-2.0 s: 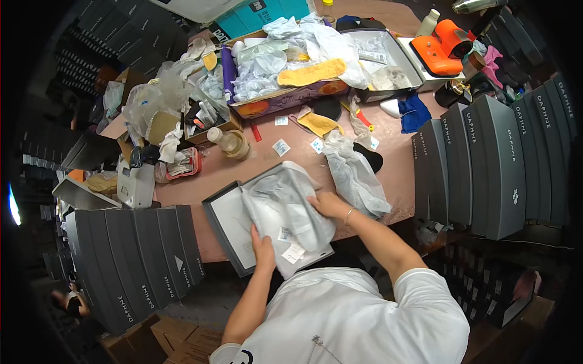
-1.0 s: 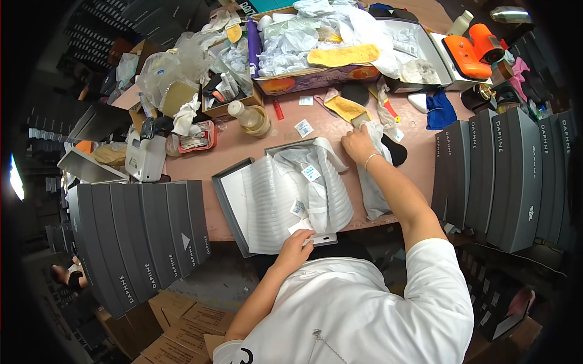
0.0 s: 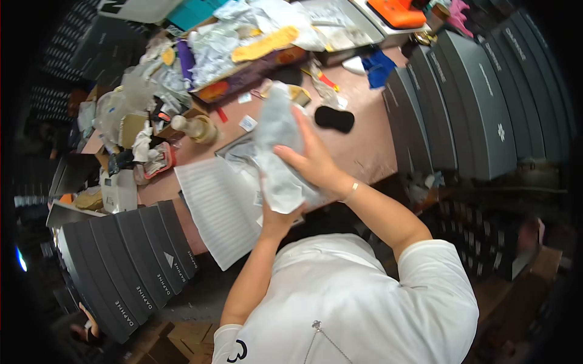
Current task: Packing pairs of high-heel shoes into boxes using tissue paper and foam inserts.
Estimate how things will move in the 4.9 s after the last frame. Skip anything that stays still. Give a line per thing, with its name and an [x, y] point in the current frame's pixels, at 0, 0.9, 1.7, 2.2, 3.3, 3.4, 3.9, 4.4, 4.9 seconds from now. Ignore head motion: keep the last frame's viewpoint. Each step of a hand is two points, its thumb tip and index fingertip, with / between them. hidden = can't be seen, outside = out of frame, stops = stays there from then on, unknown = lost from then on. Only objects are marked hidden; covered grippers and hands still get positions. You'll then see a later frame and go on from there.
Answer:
black high-heel shoe: [282, 146] [241, 197] [265, 197] [254, 225] [260, 234] [257, 235] [256, 231] [247, 223] [255, 228]
white tissue shoe bag: [281, 153] [236, 222] [180, 174] [185, 185] stops
crumpled tissue wad: hidden hidden [279, 178] [247, 209] hidden hidden [254, 219] [261, 204] [245, 179]
left hand: [303, 204]/[271, 174] [206, 209]/[220, 197] [193, 202]/[187, 193] [227, 218]/[257, 201] [233, 229]/[254, 215] [233, 229]/[245, 217] [236, 229]/[249, 215] [224, 223]/[244, 208] [229, 225]/[250, 211]
right hand: [277, 152]/[292, 109] [271, 195]/[262, 173] [281, 156]/[286, 155] [253, 220]/[240, 211] [258, 227]/[235, 217] [257, 227]/[230, 210] [254, 239]/[232, 205] [260, 220]/[240, 190] [255, 221]/[256, 218]

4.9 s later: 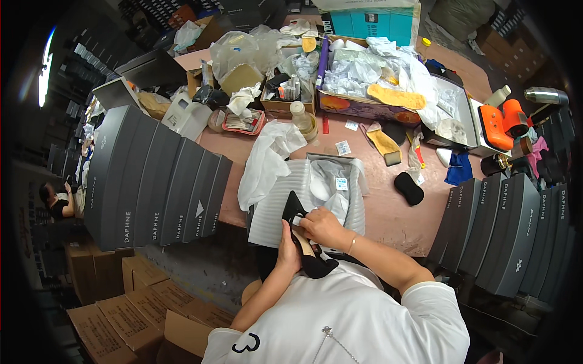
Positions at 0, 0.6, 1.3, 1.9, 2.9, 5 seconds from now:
crumpled tissue wad: [319, 189] [319, 189] [319, 189] [319, 189] [319, 189] [293, 219]
white foam toe insert: [299, 220] [322, 182] [322, 182] [322, 182] [298, 227] hidden
left hand: [281, 219]/[303, 219] [269, 219]/[289, 212] [271, 198]/[285, 204] [276, 199]/[288, 205] [276, 219]/[303, 214] [288, 224]/[306, 222]
right hand: [305, 230]/[308, 227] [273, 215]/[282, 224] [282, 259]/[286, 246] [292, 262]/[289, 238] [308, 247]/[305, 239] [303, 226]/[298, 216]

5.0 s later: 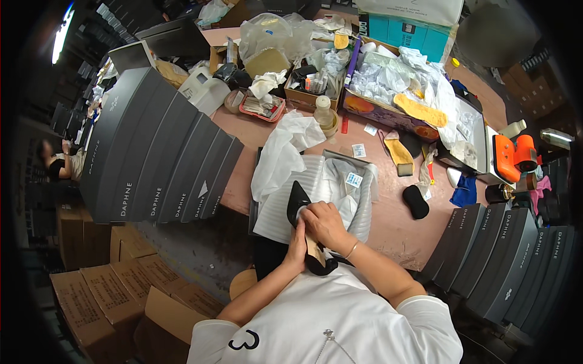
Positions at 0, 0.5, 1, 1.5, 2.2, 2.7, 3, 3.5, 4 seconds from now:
black high-heel shoe: [308, 229] [294, 214] [293, 222] [297, 217] [321, 228] [323, 229] stops
crumpled tissue wad: [302, 214] [290, 194] hidden hidden hidden hidden hidden hidden hidden
left hand: [296, 218]/[313, 220] [296, 202]/[317, 209] [305, 212]/[330, 205] [309, 207]/[334, 204] [332, 228]/[340, 222] [332, 228]/[345, 215] [335, 233]/[336, 207] [333, 232]/[335, 215] [331, 233]/[333, 223]
right hand: [311, 222]/[308, 212] [312, 216]/[317, 172] [313, 264]/[311, 255] [314, 268]/[315, 257] [343, 227]/[348, 230] [351, 238]/[352, 232] [353, 237]/[354, 235] [354, 238]/[354, 232] [355, 233]/[357, 230]

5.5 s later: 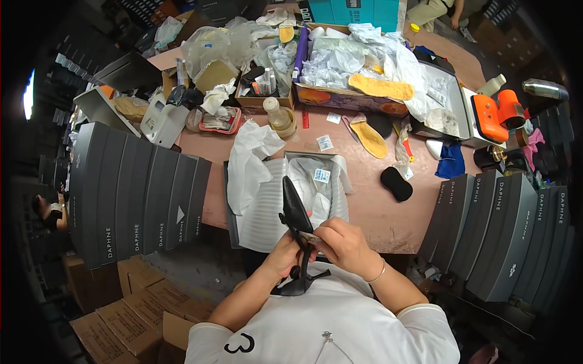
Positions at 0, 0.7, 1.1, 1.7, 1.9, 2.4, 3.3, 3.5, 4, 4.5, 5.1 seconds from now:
black high-heel shoe: [298, 237] [304, 266] [291, 266] [272, 239] [276, 243] [344, 245] [398, 225] [389, 211] [368, 221] stops
black high-heel shoe: [315, 191] [315, 191] [315, 191] [315, 191] [315, 191] [315, 191] [315, 191] [315, 191] [313, 199] [269, 206] [276, 197]
white tissue shoe bag: [314, 191] [314, 191] [314, 191] [314, 191] [314, 191] [314, 191] [314, 191] [314, 191] [313, 202] [266, 218] [280, 213]
crumpled tissue wad: hidden hidden hidden [272, 204] [277, 198] [331, 194] [367, 184] [373, 183] [365, 195] stops
small grey-brown eraser block: [311, 238] [319, 188] [314, 244] [367, 181] [367, 181] [367, 181] [367, 181] hidden hidden hidden hidden
left hand: [307, 230]/[313, 215] [313, 247]/[322, 238] [306, 248]/[319, 232] [286, 208]/[293, 204] [283, 204]/[292, 197] [315, 200]/[306, 189] [304, 225]/[300, 211] [307, 221]/[302, 206] [302, 220]/[297, 208] [274, 211]/[280, 204] [282, 206]/[278, 195]
right hand: [314, 241]/[318, 231] [316, 199]/[321, 194] [314, 242]/[320, 234] [334, 234]/[341, 188] [310, 271]/[306, 236] [323, 283]/[340, 227] [406, 229]/[379, 219] [383, 226]/[381, 209] [314, 181]/[309, 159] [307, 200]/[311, 192] [293, 203]/[297, 190]

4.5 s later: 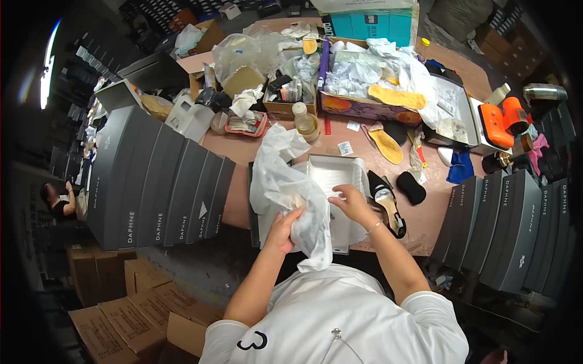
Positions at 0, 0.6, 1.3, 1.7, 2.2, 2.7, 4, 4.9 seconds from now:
black high-heel shoe: [293, 205] [300, 196] [294, 203] [296, 197] [295, 202] [332, 205] [365, 200] [308, 236]
white tissue shoe bag: [296, 209] [308, 206] [297, 206] [296, 198] [294, 204] [335, 208] [342, 187] [342, 187]
crumpled tissue wad: hidden hidden hidden hidden hidden hidden [385, 204] [307, 225]
left hand: [299, 209]/[304, 204] [307, 204]/[303, 195] [285, 193]/[288, 187] [294, 197]/[290, 188] [287, 194]/[288, 186] [283, 181]/[293, 174] [310, 198]/[313, 195] [285, 229]/[312, 230]
right hand: [329, 200]/[332, 194] [320, 199]/[323, 187] [346, 225]/[342, 220] [334, 221]/[331, 206] [330, 227]/[336, 203] [367, 225]/[365, 198] [395, 208]/[396, 189] [302, 238]/[309, 216]

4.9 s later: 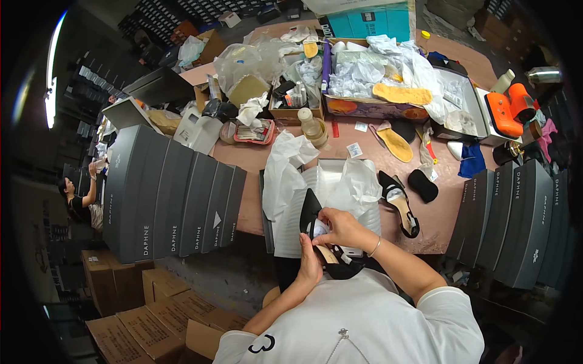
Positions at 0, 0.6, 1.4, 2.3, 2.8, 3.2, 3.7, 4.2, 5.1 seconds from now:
black high-heel shoe: [322, 238] [320, 237] [310, 227] [314, 232] [315, 242] [313, 252] [314, 242] stops
white tissue shoe bag: [355, 188] [355, 188] [349, 187] [354, 198] [354, 198] [354, 198] [354, 198] [354, 198] [346, 206]
crumpled tissue wad: [320, 228] [318, 233] hidden [337, 200] [337, 200] [337, 200] [337, 200] [337, 200] hidden
left hand: [298, 233]/[326, 233] [298, 230]/[325, 230] [283, 221]/[312, 217] [290, 230]/[308, 218] [285, 200]/[295, 204] [288, 205]/[297, 204] [291, 196]/[301, 201] [294, 203]/[302, 208] [284, 211]/[303, 206]
right hand: [315, 241]/[322, 219] [329, 250]/[334, 234] [333, 206]/[324, 192] [291, 224]/[300, 223] [288, 239]/[295, 228] [318, 258]/[303, 253] [312, 251]/[305, 240] [296, 246]/[298, 238] [331, 190]/[333, 177]

